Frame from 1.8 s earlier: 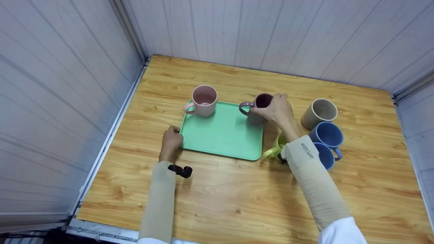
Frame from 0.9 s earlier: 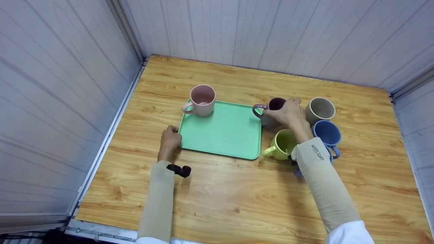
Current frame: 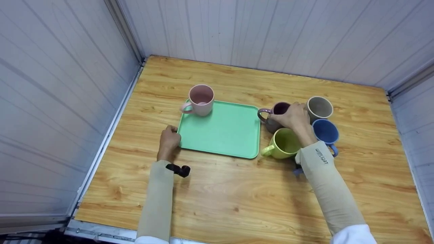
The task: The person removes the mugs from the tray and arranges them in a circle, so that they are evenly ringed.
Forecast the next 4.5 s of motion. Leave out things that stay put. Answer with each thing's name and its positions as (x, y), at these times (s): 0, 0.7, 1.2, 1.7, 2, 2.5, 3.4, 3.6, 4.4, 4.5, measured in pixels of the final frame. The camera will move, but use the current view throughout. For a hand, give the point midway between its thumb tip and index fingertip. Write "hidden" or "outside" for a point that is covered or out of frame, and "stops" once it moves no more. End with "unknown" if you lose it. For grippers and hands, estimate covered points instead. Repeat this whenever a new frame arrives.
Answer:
right hand: (281, 111) (277, 112) (273, 110) (274, 110) (275, 112) (278, 112) (276, 113) (276, 113) (243, 94) (231, 93)

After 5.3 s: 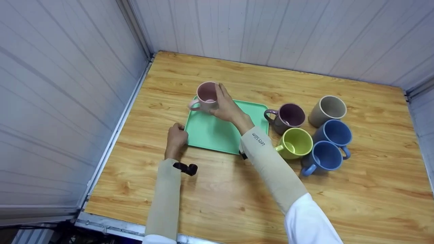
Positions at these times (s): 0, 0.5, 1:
pink mug: (208, 97) (208, 101) (210, 106)

